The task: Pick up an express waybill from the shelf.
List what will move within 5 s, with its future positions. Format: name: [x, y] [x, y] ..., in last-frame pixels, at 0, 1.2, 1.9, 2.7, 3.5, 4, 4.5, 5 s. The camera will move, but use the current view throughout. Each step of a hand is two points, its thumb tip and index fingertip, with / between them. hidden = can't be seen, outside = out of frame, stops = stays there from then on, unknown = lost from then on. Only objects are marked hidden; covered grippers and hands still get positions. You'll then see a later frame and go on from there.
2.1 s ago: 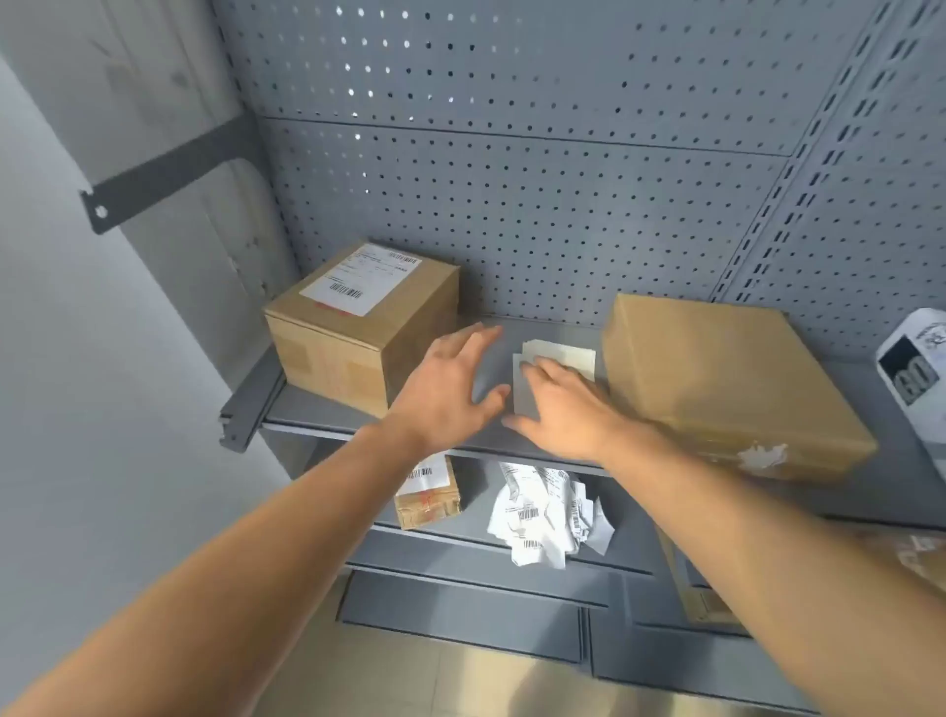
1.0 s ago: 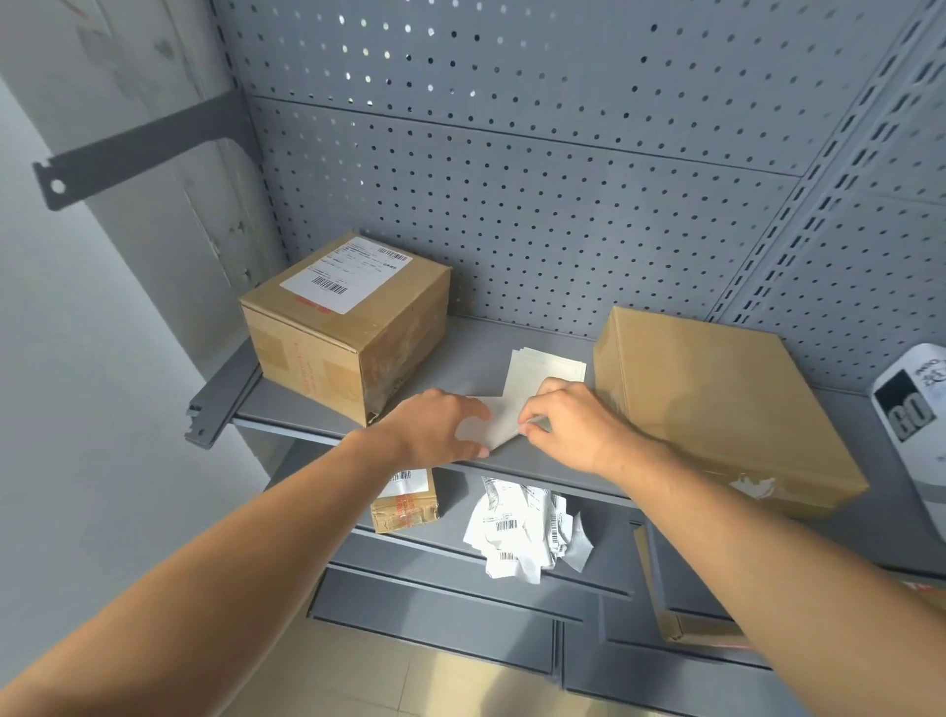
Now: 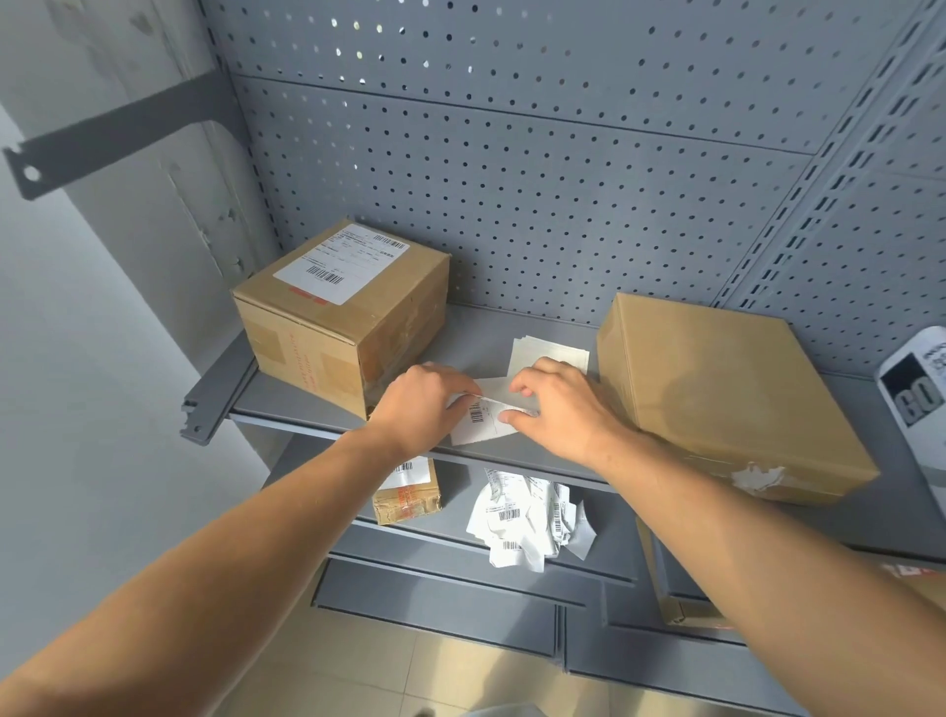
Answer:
white printed waybill label: [492, 405] [581, 378] [589, 392] [590, 397] [590, 405] [599, 402] [646, 383] [720, 295]
white printed waybill label: [479, 429] [487, 413] [444, 404] [446, 404] [444, 403] [447, 403] [485, 409] [549, 423]
left hand: [467, 396]/[478, 394] [455, 426]/[470, 419] [529, 406]/[530, 377] [520, 409]/[523, 388] [521, 412]/[520, 392] [519, 411]/[523, 389] [503, 393]/[520, 376] [644, 285]/[653, 308]
right hand: [500, 417]/[508, 391] [603, 335]/[617, 322] [615, 352]/[624, 377] [616, 363]/[637, 389] [622, 377]/[646, 408] [640, 377]/[665, 411] [699, 344]/[702, 371] [756, 228]/[764, 248]

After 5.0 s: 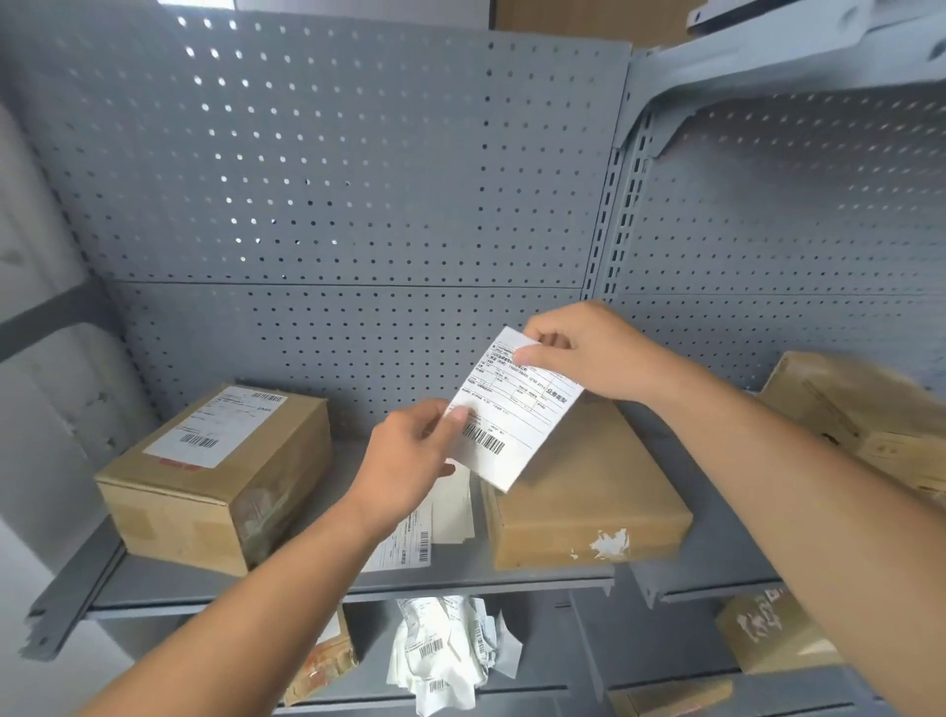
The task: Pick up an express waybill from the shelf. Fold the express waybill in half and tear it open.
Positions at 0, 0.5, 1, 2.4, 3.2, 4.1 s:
white printed waybill label: [510, 407] [489, 298] [507, 282] [559, 433] [563, 400] [521, 405]
left hand: [457, 408]/[471, 423] [448, 343]/[466, 351] [467, 330]/[485, 330] [539, 405]/[556, 392] [550, 406]/[552, 408] [489, 408]/[499, 415]
right hand: [516, 357]/[527, 370] [572, 340]/[546, 345] [574, 382]/[567, 386] [578, 390]/[573, 400] [557, 409]/[555, 419] [580, 417]/[572, 419]

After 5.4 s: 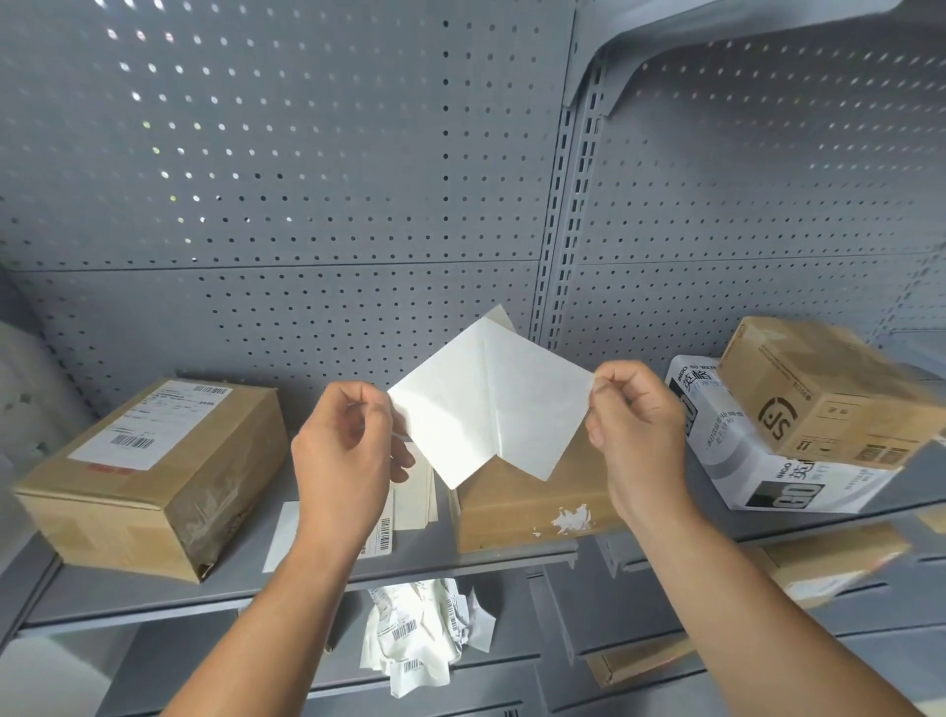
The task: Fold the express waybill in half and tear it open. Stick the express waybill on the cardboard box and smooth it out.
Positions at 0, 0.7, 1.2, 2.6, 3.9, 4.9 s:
white printed waybill label: [448, 402] [416, 406] [401, 402] [542, 409] [534, 386] [530, 404]
glossy white backing paper: [538, 399] [541, 400] [564, 409] hidden hidden hidden
left hand: [373, 404]/[387, 413] [328, 406]/[344, 409] [308, 416]/[322, 419] [475, 424]/[480, 432] [446, 437]/[458, 429] [495, 432]/[497, 423]
right hand: [597, 392]/[591, 393] [614, 384]/[611, 380] [637, 395]/[635, 390] [640, 412]/[663, 389] [570, 403]/[564, 403] [576, 412]/[579, 380]

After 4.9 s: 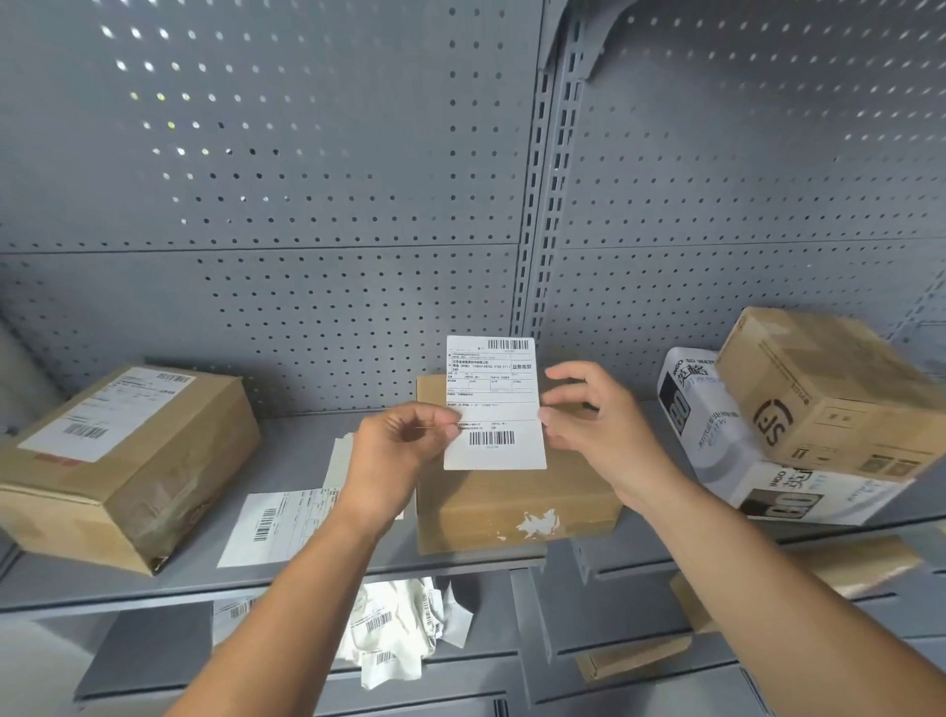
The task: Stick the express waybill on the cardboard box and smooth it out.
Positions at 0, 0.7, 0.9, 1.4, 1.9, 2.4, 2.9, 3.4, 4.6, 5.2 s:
white printed waybill label: [492, 402] [503, 418] [501, 427] [503, 430] [503, 431] [507, 427] [500, 438] stops
left hand: [454, 431]/[455, 422] [479, 445]/[474, 428] [481, 457]/[475, 437] [477, 469]/[474, 439] [475, 469]/[476, 448] [480, 470]/[477, 455] [504, 462]/[464, 429] [477, 465]/[468, 424] [488, 437]/[456, 405] [504, 437]/[459, 408]
right hand: [542, 412]/[546, 377] [540, 435]/[536, 421] [534, 443]/[533, 432] [539, 450]/[536, 437] [538, 456]/[540, 447] [497, 463]/[557, 409] [526, 450]/[550, 418] [545, 443]/[552, 419] [506, 437]/[539, 415] [507, 436]/[546, 409]

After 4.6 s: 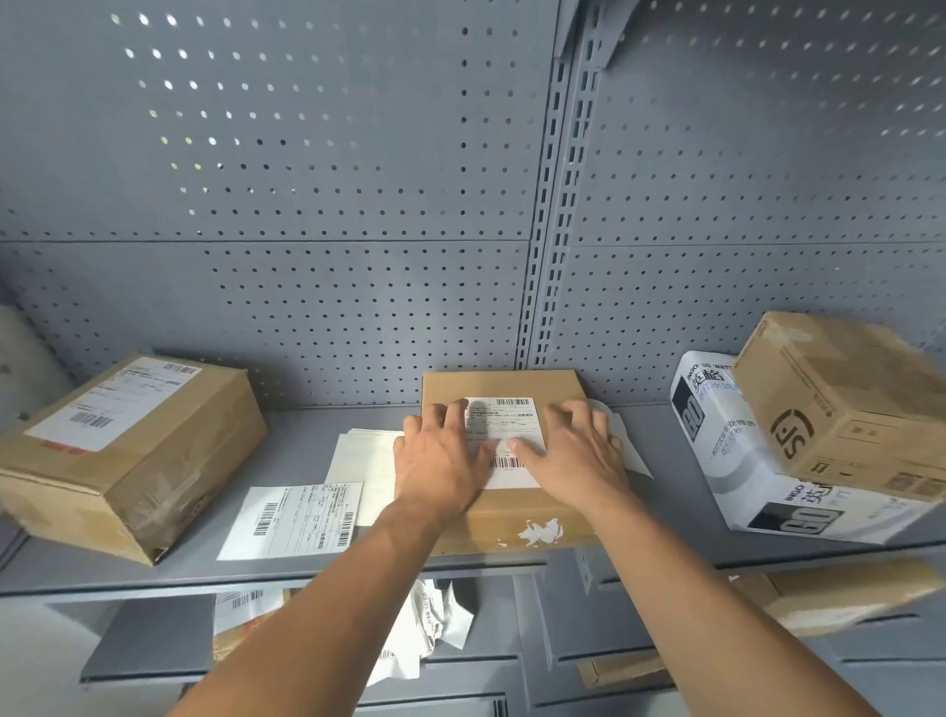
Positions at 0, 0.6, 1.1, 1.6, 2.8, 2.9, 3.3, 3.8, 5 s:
left hand: [492, 439]/[460, 405] [507, 440]/[463, 408] [468, 436]/[457, 411] [497, 421]/[453, 399] [493, 421]/[453, 406] [492, 422]/[453, 408] [458, 417]/[455, 412] [495, 406]/[449, 396] [497, 397]/[450, 389]
right hand: [510, 440]/[545, 418] [511, 438]/[552, 412] [541, 433]/[552, 417] [502, 426]/[544, 403] [495, 427]/[537, 405] [495, 428]/[538, 407] [531, 416]/[544, 405] [512, 404]/[552, 398] [499, 401]/[546, 392]

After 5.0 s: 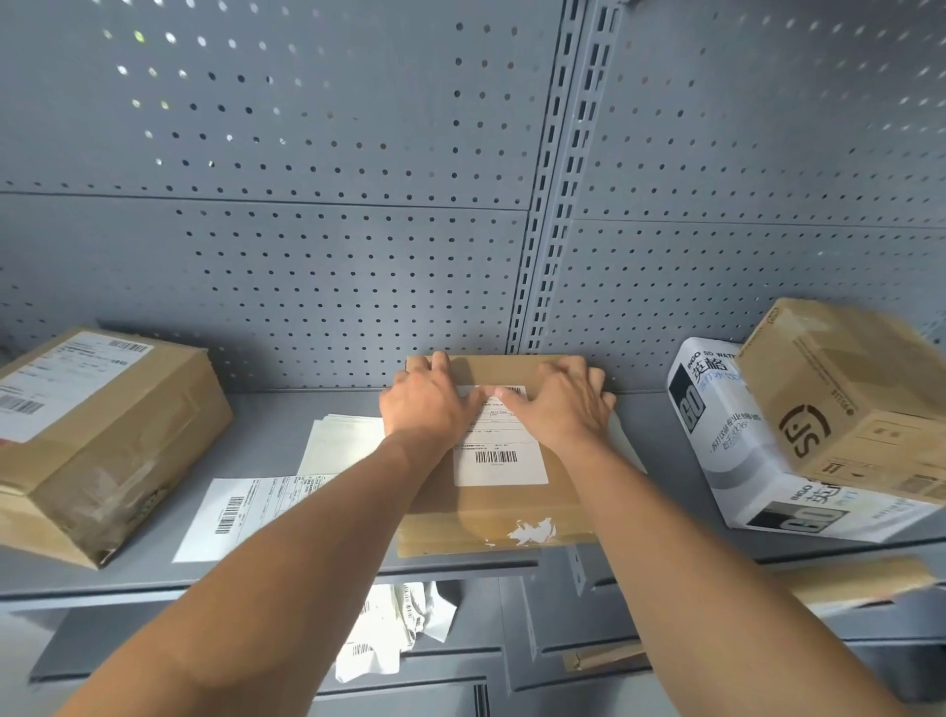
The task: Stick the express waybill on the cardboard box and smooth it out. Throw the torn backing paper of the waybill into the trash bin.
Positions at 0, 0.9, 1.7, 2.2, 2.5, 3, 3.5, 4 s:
glossy white backing paper: [622, 442] hidden [605, 421] [676, 440] [834, 568] outside outside outside
left hand: [489, 385]/[437, 374] [447, 376]/[442, 377] [509, 421]/[475, 390] [591, 457]/[560, 421] [787, 569]/[770, 502] outside outside outside
right hand: [491, 388]/[541, 379] [543, 387]/[543, 367] [622, 466]/[608, 451] [683, 473]/[684, 455] [845, 612]/[853, 557] outside outside outside

